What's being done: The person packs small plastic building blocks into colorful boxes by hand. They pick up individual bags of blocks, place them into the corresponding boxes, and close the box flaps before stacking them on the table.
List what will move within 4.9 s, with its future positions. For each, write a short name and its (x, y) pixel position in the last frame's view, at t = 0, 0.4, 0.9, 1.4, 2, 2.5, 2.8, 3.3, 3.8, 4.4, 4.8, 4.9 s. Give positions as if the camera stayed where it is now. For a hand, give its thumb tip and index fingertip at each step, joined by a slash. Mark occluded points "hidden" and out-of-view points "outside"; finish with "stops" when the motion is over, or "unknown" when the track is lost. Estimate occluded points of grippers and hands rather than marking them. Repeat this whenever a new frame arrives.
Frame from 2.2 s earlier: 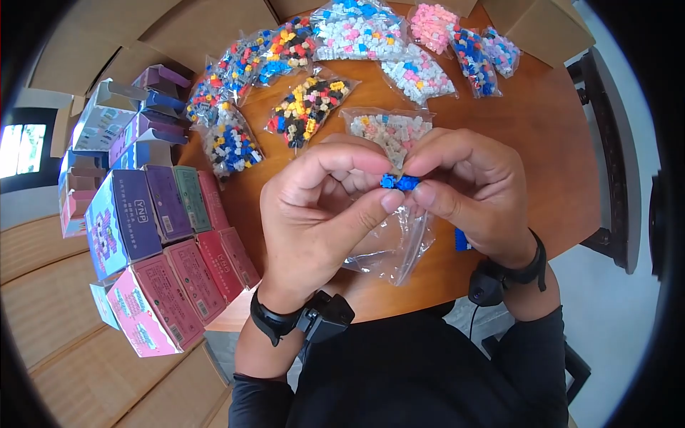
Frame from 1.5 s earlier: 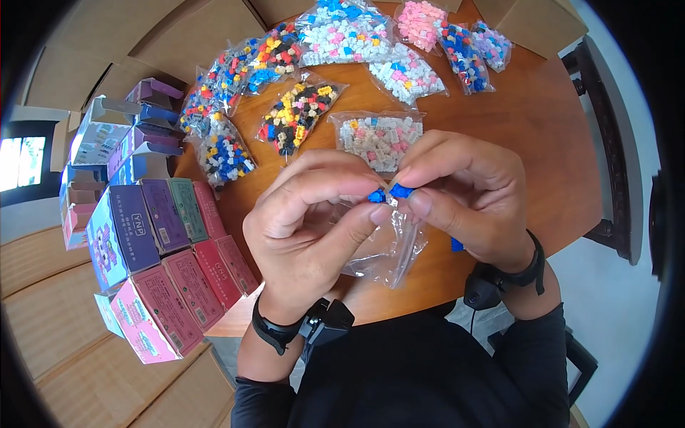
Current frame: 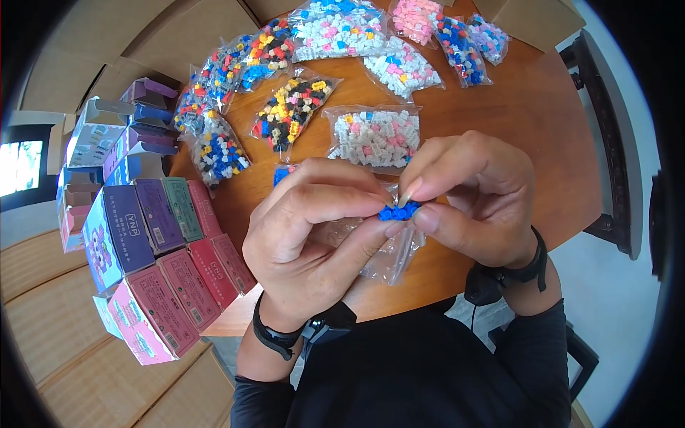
small blue building block strip: (398, 213) (393, 214) (400, 221) (399, 224) (398, 225) (399, 226) (400, 225) (397, 222) (395, 225) (399, 228) stops
left hand: (397, 221)/(376, 199) (394, 224)/(367, 209) (399, 234)/(376, 216) unknown
right hand: (422, 218)/(422, 195) (415, 210)/(416, 207) (422, 223)/(427, 211) (421, 228)/(426, 214) (421, 230)/(425, 216) (422, 234)/(427, 215) (422, 230)/(427, 210) (416, 222)/(411, 208) (413, 226)/(416, 211) (419, 228)/(418, 216) (424, 225)/(417, 219) (424, 225)/(418, 220)

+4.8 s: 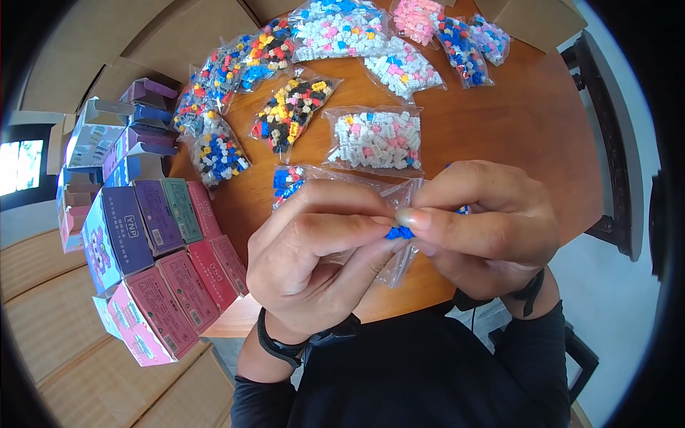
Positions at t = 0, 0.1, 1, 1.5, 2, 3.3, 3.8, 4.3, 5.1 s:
left hand: (403, 241)/(375, 231) (405, 241)/(377, 231) (408, 238)/(390, 228) (409, 242)/(387, 230) (407, 240)/(384, 233) (402, 238)/(371, 228) (402, 239)/(375, 229) (401, 239)/(369, 227) (400, 239)/(382, 240)
right hand: (424, 229)/(417, 224) (424, 229)/(418, 224) (425, 243)/(431, 226) (426, 244)/(437, 212) (422, 242)/(438, 224) (416, 245)/(431, 222) (415, 247)/(430, 220) (413, 241)/(429, 219) (418, 248)/(435, 233)

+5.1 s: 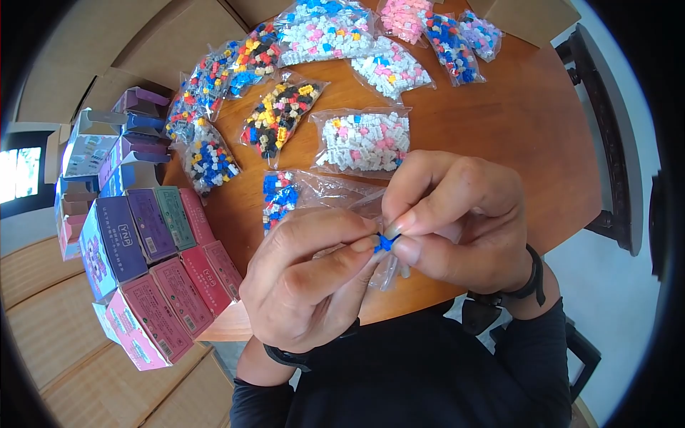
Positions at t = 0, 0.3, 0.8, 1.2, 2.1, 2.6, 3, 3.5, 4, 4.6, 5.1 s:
small blue building block strip: (384, 244) (386, 245) (385, 249) (383, 248) (388, 250) (383, 234) (392, 220) (379, 237) (382, 236) (376, 237) (357, 181)
left hand: (384, 245)/(362, 248) (380, 248)/(364, 255) (390, 254)/(362, 258) (383, 257)/(347, 266) (387, 255)/(344, 265) (386, 245)/(329, 245) (388, 244)/(353, 208) (382, 247)/(355, 219) (385, 247)/(359, 217) (378, 238)/(359, 221) (344, 186)/(349, 172)
right hand: (401, 254)/(416, 239) (402, 254)/(419, 241) (407, 256)/(425, 237) (406, 256)/(424, 237) (407, 249)/(418, 221) (407, 248)/(406, 204) (410, 249)/(426, 197) (395, 241)/(415, 222) (400, 249)/(429, 235) (392, 245)/(414, 220) (372, 207)/(382, 166)

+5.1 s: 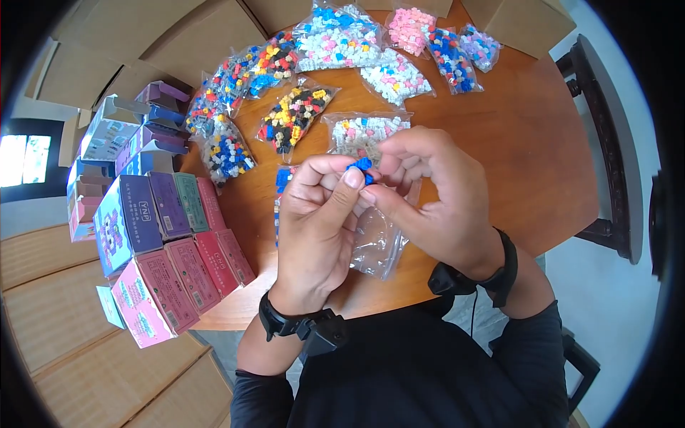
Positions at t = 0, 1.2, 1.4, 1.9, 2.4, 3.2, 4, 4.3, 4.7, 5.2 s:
small blue building block strip: (362, 169) (367, 182) (354, 167) (355, 165) (366, 175) (361, 180) (367, 185) stops
left hand: (350, 173)/(355, 162) (359, 185)/(364, 169) (340, 170)/(350, 151) (357, 170)/(358, 149) (359, 179)/(357, 160) (363, 194)/(356, 168) (370, 205)/(353, 178) (369, 204)/(354, 180) (364, 200)/(354, 183) (364, 200)/(353, 185)
right hand: (374, 192)/(382, 156) (378, 182)/(358, 167) (391, 158)/(375, 140) (408, 157)/(388, 142) (401, 167)/(382, 154) (396, 178)/(389, 164) (391, 188)/(401, 162) stops

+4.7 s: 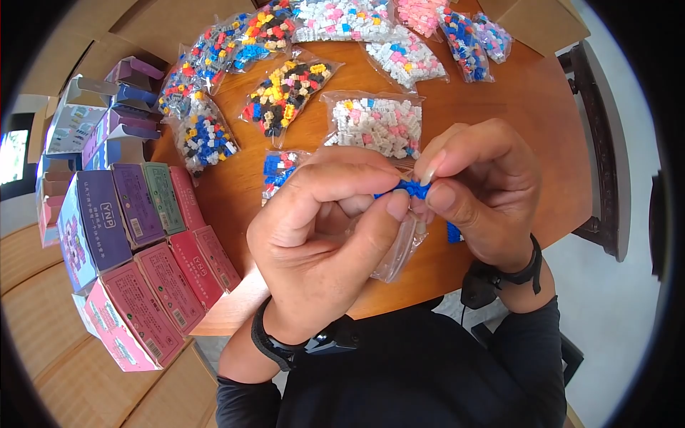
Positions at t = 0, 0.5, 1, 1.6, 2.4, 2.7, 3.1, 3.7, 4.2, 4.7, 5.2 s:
small blue building block strip: (407, 189) (405, 190) (407, 192) (409, 189) (407, 189) (406, 188) (401, 184) (400, 181) (402, 174) (412, 186) (416, 192)
left hand: (392, 202)/(384, 181) (392, 202)/(383, 185) (392, 206)/(384, 190) (394, 207)/(385, 186) (391, 207)/(382, 187) (385, 204)/(379, 190) (379, 199)/(381, 187) (386, 199)/(380, 178) (389, 191)/(374, 157) (390, 193)/(383, 177) (398, 199)/(394, 180)
right hand: (434, 196)/(446, 158) (436, 195)/(444, 161) (432, 203)/(446, 168) (426, 199)/(439, 166) (424, 197)/(437, 165) (424, 196)/(434, 162) (415, 186)/(424, 154) (418, 189)/(422, 154) (412, 189)/(419, 163) (415, 193)/(426, 177) (417, 193)/(430, 184)

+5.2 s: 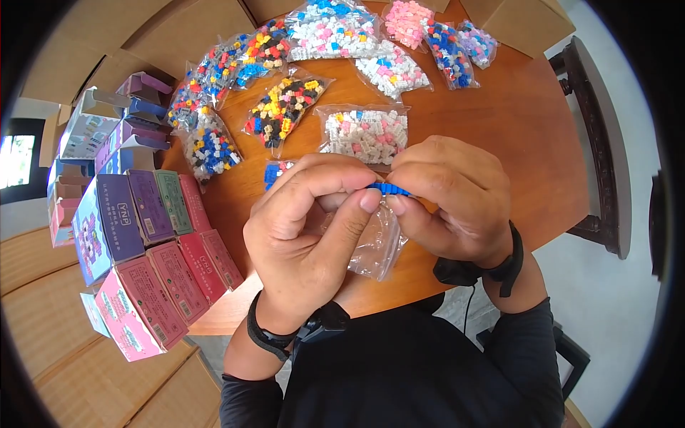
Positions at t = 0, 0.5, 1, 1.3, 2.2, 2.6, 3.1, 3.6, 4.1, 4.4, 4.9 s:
small blue building block strip: (390, 189) (396, 155) (506, 142) (495, 163) (445, 222) (450, 218) hidden hidden hidden hidden hidden
clear zip bag of blue, red and white blocks: (372, 238) (372, 238) (372, 238) (372, 238) (372, 238) (339, 254) (349, 247) (372, 202) (330, 234) (321, 227) (330, 221)
left hand: (375, 196)/(369, 179) (378, 187)/(367, 150) (437, 245)/(445, 230) (447, 314)/(464, 303) (293, 245)/(253, 209) (292, 232)/(256, 197) (292, 219)/(261, 167) (301, 210)/(279, 154) (295, 198)/(282, 161) (283, 189)/(269, 151) (294, 182)/(288, 159)
right hand: (393, 191)/(400, 181) (417, 149)/(419, 142) (518, 140)/(502, 134) (506, 160)/(486, 154) (430, 236)/(420, 233) (423, 224)/(417, 217) (405, 243)/(403, 231) (461, 189)/(445, 182) (432, 215)/(399, 209) (394, 215)/(364, 206) (381, 211)/(376, 204)

